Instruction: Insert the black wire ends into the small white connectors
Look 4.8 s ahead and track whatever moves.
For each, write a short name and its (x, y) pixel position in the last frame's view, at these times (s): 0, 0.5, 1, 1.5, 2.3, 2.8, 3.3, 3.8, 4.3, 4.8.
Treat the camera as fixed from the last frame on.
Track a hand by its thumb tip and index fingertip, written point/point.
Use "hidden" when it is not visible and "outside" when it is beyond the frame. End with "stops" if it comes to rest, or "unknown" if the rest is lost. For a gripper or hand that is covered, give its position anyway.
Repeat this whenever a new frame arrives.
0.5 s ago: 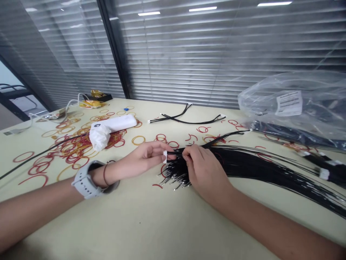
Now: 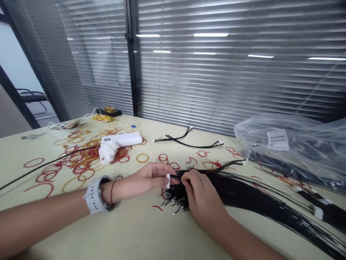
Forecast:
white connector with black wires: (168, 181) (168, 182) (168, 183) (168, 181) (172, 185) (167, 173) (166, 172) (168, 176) stops
left hand: (172, 180)/(179, 175) (172, 182)/(179, 178) (172, 182)/(180, 177) (173, 183)/(179, 179) (178, 187)/(179, 186) (172, 171)/(174, 166) (171, 170)/(172, 165) (172, 176)/(175, 171) (175, 177)/(177, 173) (174, 175)/(177, 171)
right hand: (187, 180)/(184, 184) (187, 182)/(181, 182) (186, 181)/(184, 173) (186, 183)/(184, 172) (188, 183)/(182, 186) (187, 184)/(181, 185) (183, 190)/(179, 196) (187, 184)/(182, 187) (189, 180)/(186, 186) (189, 181)/(186, 187)

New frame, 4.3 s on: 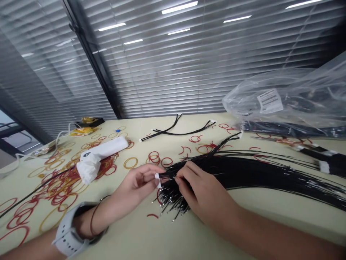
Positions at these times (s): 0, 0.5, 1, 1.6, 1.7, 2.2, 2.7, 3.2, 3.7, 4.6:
white connector with black wires: (158, 179) (158, 180) (159, 182) (160, 185) (159, 184) (159, 188) (159, 184) (160, 185) (161, 188) (159, 183)
left hand: (163, 179)/(166, 173) (163, 177)/(166, 171) (164, 179)/(167, 175) (163, 185)/(168, 178) (163, 184)/(167, 177) (164, 187)/(167, 184) (164, 184)/(168, 178) (164, 185)/(168, 179) (165, 189)/(169, 183) (163, 183)/(167, 175)
right hand: (181, 177)/(180, 184) (181, 179)/(181, 186) (182, 179)/(180, 185) (180, 183)/(178, 188) (179, 184)/(178, 188) (182, 185)/(179, 190) (178, 187)/(177, 192) (180, 185)/(178, 189) (178, 189)/(177, 194) (181, 186)/(170, 187)

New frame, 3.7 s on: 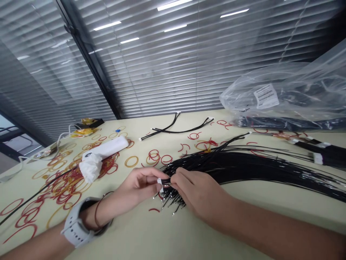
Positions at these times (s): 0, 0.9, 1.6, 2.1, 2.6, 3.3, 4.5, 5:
white connector with black wires: (161, 184) (159, 179) (160, 178) (162, 181) (163, 183) (165, 191) (153, 177) (157, 177)
left hand: (164, 185)/(169, 179) (163, 179)/(166, 171) (164, 179)/(167, 172) (165, 182)/(169, 174) (165, 185)/(170, 175) (169, 196)/(173, 190) (159, 176)/(161, 169) (162, 177)/(165, 171)
right hand: (177, 185)/(176, 189) (180, 181)/(170, 183) (181, 179)/(171, 172) (178, 182)/(171, 175) (178, 184)/(168, 178) (181, 191)/(169, 193) (179, 186)/(179, 189) (179, 180)/(174, 180)

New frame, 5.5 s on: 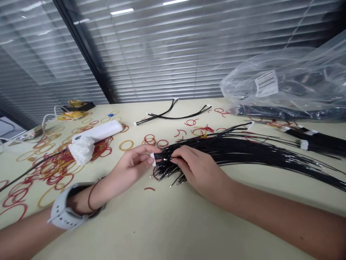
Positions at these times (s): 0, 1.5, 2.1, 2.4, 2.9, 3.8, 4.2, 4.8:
right hand: (177, 159)/(173, 161) (175, 157)/(175, 160) (174, 159)/(173, 162) (174, 161)/(173, 164) (173, 162)/(174, 167) stops

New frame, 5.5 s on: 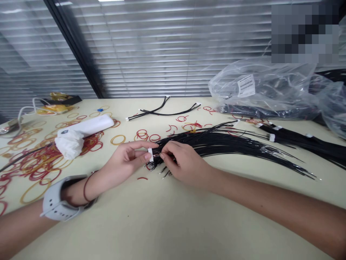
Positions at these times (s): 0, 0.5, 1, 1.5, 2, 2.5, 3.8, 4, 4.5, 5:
left hand: (155, 155)/(158, 146) (156, 158)/(159, 149) (153, 150)/(157, 143) (151, 149)/(154, 141) (152, 152)/(154, 149) (152, 151)/(153, 149) (155, 155)/(157, 151) (155, 155)/(157, 150) (155, 157)/(159, 151) (156, 158)/(158, 153)
right hand: (164, 155)/(166, 159) (164, 156)/(165, 161) (163, 155)/(159, 156) (165, 160)/(161, 162) (172, 154)/(165, 157) (165, 152)/(166, 156) (164, 152)/(165, 158) (164, 152)/(164, 157) (163, 156)/(164, 160) (161, 158)/(163, 163)

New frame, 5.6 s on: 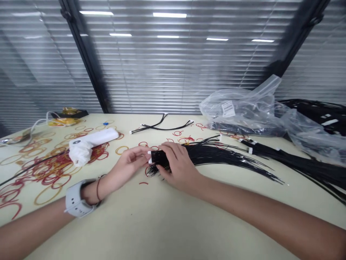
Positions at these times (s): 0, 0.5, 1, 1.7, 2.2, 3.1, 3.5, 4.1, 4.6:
white connector with black wires: (150, 157) (163, 123) (214, 80) outside (289, 86) (152, 142) (149, 152) stops
left hand: (154, 154)/(156, 151) (178, 153)/(174, 143) (208, 160)/(198, 142) (207, 159)/(196, 143) (207, 161)/(199, 141) (161, 145)/(156, 147) (153, 151)/(155, 151) (154, 153)/(155, 150) (155, 154)/(156, 151)
right hand: (162, 163)/(159, 149) (168, 134)/(168, 134) (210, 86)/(206, 92) outside unknown

